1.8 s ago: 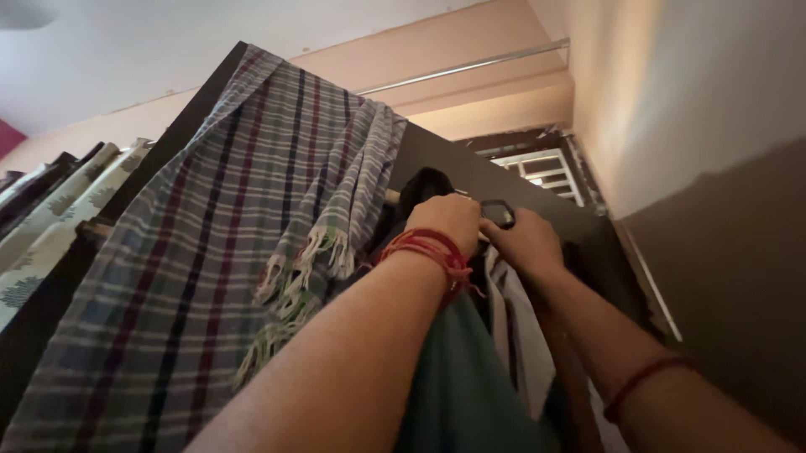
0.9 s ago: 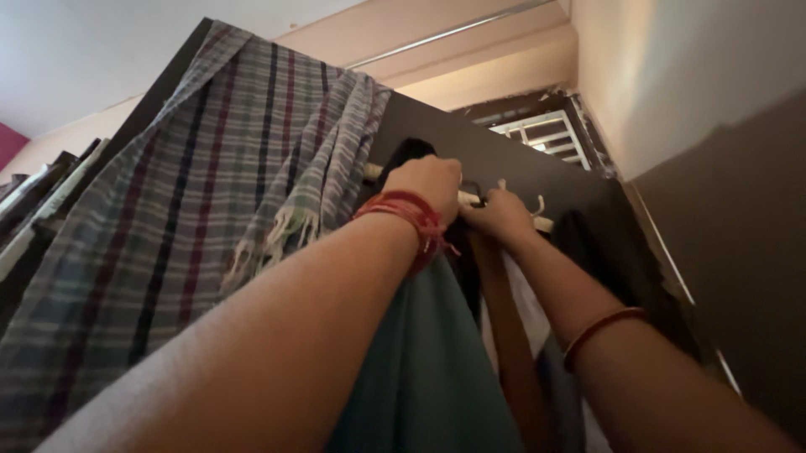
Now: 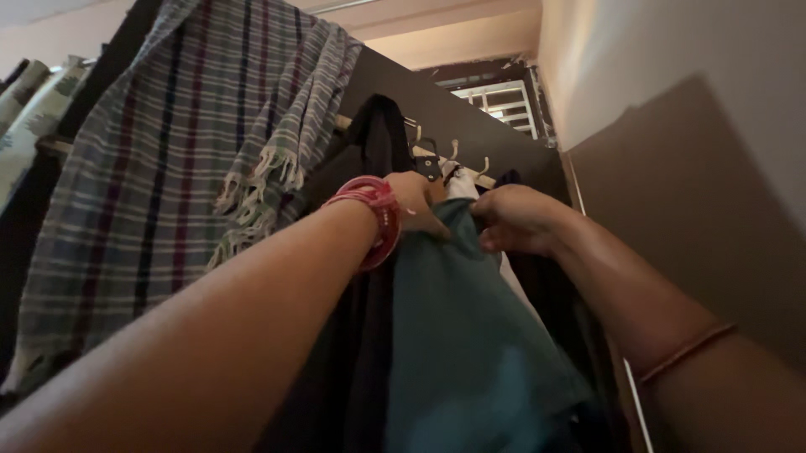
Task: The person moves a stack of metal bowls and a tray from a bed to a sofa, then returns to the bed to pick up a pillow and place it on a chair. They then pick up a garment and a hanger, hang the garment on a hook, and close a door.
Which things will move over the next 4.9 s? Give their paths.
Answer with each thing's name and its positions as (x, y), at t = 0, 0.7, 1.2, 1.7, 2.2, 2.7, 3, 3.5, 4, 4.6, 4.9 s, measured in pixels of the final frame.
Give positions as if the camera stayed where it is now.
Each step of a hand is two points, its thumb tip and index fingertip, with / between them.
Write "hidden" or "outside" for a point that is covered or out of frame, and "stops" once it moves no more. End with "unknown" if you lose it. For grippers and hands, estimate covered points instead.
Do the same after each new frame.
dark green T-shirt: (472, 340) (515, 319) (590, 419) outside outside outside outside (455, 441) (514, 403) (531, 402) (558, 407)
left hand: (444, 238)/(430, 218) (578, 367)/(486, 388) (533, 316)/(488, 316) (493, 369)/(467, 367) (458, 363)/(439, 366) (439, 323)/(422, 345) (408, 353)/(410, 347) (448, 293)/(439, 288) (487, 281)/(514, 268) (506, 267)/(506, 255) (514, 257)/(504, 247)
right hand: (473, 206)/(466, 215) (516, 173)/(510, 174) (540, 236)/(558, 215) (483, 372)/(497, 401) (460, 428)/(468, 442) (448, 338)/(437, 341) (460, 322)/(458, 332) (483, 327)/(479, 307) (559, 277)/(537, 261) (555, 278)/(544, 245) (550, 269)/(547, 229)

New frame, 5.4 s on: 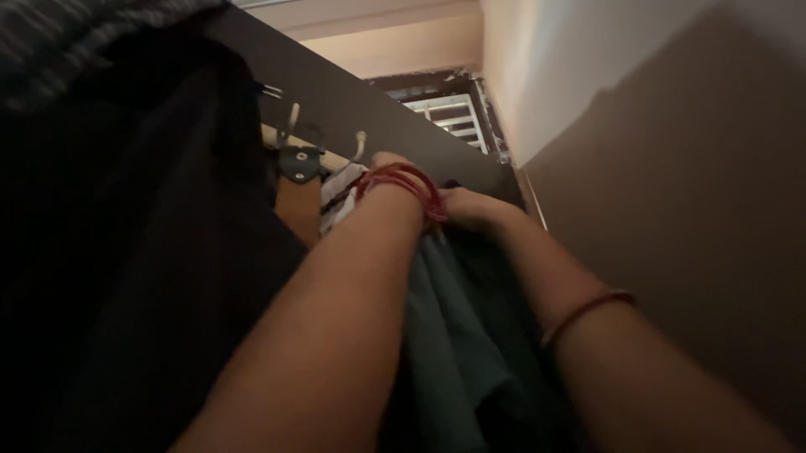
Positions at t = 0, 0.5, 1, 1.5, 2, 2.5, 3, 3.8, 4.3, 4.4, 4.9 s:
dark green T-shirt: (472, 340) (435, 297) (422, 294) (419, 281) (419, 281) (419, 281) (419, 281) (419, 281) (419, 281) (419, 281) hidden
dark brown wooden door: (239, 277) (239, 277) (239, 277) (239, 277) (239, 277) (239, 277) (76, 428) outside outside outside outside
left hand: (419, 202)/(409, 198) (404, 243)/(402, 235) (355, 246)/(356, 234) (237, 264)/(245, 258) outside outside outside outside outside outside outside
right hand: (424, 221)/(424, 220) (431, 222)/(435, 209) (437, 235)/(436, 215) (302, 234)/(307, 208) outside outside outside outside outside outside outside

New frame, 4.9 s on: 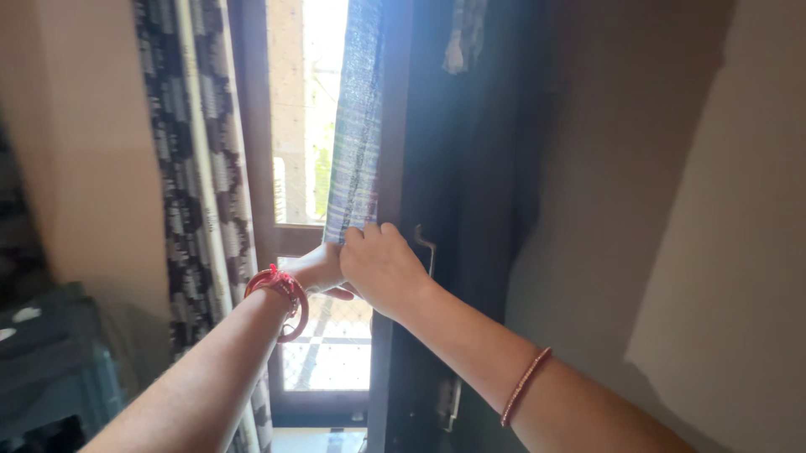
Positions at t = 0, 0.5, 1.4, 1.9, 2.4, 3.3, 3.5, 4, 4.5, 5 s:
dark brown wooden door: (435, 226) (451, 227) (500, 276) (511, 285) (507, 274) (452, 221) (452, 221) hidden hidden hidden
left hand: (365, 274)/(369, 268) (417, 299)/(422, 293) (532, 314)/(531, 314) (555, 340)/(549, 336) (559, 332)/(558, 328) (286, 288)/(293, 287) (179, 287)/(193, 290) outside outside outside
right hand: (363, 275)/(361, 260) (415, 287)/(413, 267) (533, 307)/(535, 280) (556, 322)/(552, 298) (554, 308)/(552, 294) (282, 279)/(284, 256) (179, 290)/(183, 261) outside outside outside

